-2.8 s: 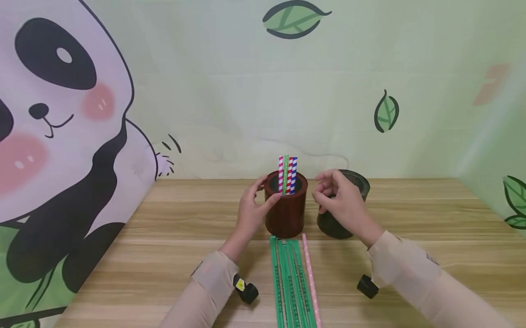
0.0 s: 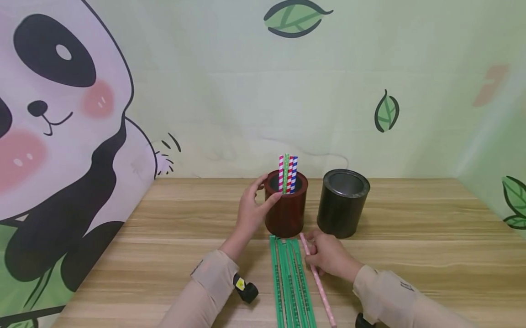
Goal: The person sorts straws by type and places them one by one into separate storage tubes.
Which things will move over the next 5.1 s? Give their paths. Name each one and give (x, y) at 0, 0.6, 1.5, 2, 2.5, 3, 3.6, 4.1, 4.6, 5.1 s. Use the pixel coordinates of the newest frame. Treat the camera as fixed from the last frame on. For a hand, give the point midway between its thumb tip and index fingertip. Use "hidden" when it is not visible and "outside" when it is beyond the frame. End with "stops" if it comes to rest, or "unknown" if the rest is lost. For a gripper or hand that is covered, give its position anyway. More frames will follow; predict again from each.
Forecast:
pink patterned paper straw: (317, 279) (321, 276) (327, 245) (332, 206) (325, 151) (312, 142) (299, 166) (297, 177) (296, 187) (296, 187)
right hand: (300, 241) (301, 239) (310, 209) (316, 174) (318, 126) (309, 121) (298, 145) (294, 157) (292, 161) (298, 161)

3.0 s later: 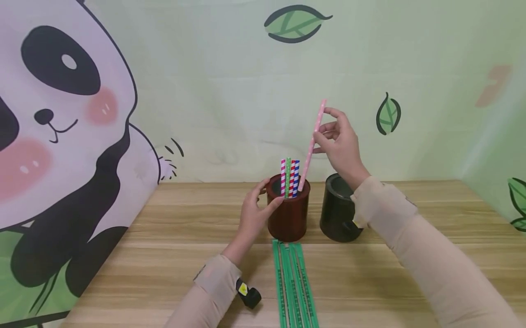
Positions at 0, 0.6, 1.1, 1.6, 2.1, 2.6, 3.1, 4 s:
pink patterned paper straw: (313, 145) (301, 169) (299, 181) (298, 190) stops
left hand: (273, 185) (273, 185) (273, 185) (273, 185) (273, 185) (277, 185) (286, 206) (282, 249)
right hand: (310, 124) (300, 148) (296, 160) (294, 164) (300, 165) (309, 168) (334, 172) (349, 183)

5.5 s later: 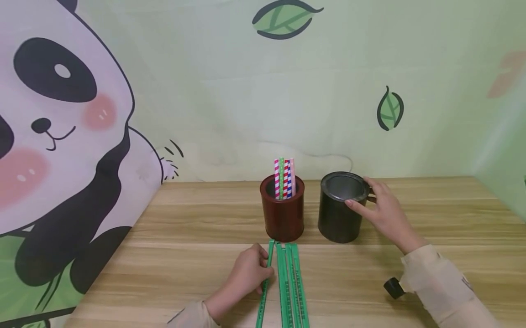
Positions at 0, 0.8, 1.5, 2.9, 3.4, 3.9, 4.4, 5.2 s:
green wrapped straw: (265, 287) (264, 280) (278, 258) (330, 150) (335, 173) (337, 185) (356, 183) (356, 183)
left hand: (267, 257) (268, 248) (279, 216) (321, 136) (328, 155) (330, 171) (322, 168) (302, 208)

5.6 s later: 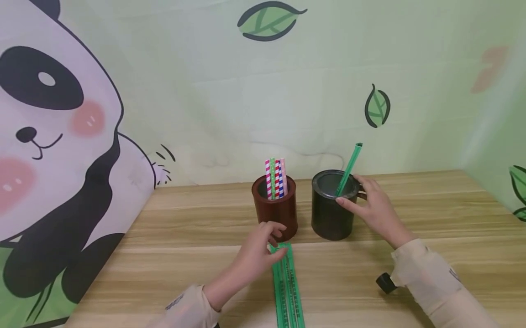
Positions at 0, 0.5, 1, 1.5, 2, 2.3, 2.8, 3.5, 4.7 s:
green wrapped straw: (277, 289) (277, 289) (277, 289) (275, 289) (269, 289) (268, 287) (267, 281) (266, 270) (294, 191)
left hand: (282, 232) (273, 255) (272, 260) (270, 259) (268, 258) (268, 257) (269, 249) (270, 236) (290, 171)

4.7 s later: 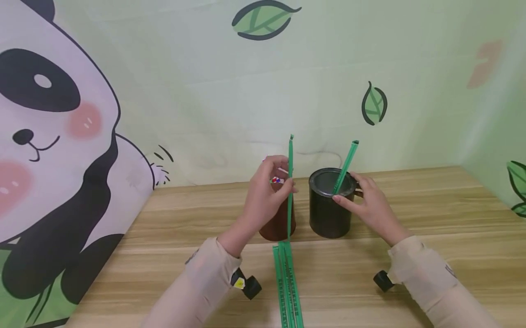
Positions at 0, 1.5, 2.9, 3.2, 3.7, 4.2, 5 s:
green wrapped straw: (290, 190) (313, 167) (319, 189) stops
left hand: (287, 170) (307, 155) (308, 180) (305, 196) (292, 219) (280, 234) (277, 259)

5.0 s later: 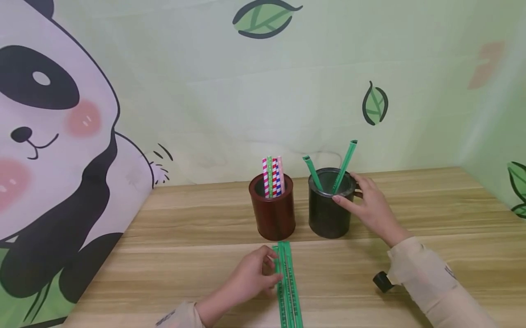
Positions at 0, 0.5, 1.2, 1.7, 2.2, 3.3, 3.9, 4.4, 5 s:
green wrapped straw: (280, 291) (281, 291) (279, 292) (274, 291) (271, 291) (272, 273) (282, 258) (287, 197) (283, 149)
left hand: (277, 259) (276, 262) (276, 260) (274, 261) (273, 261) (273, 236) (279, 211) (275, 171) (268, 137)

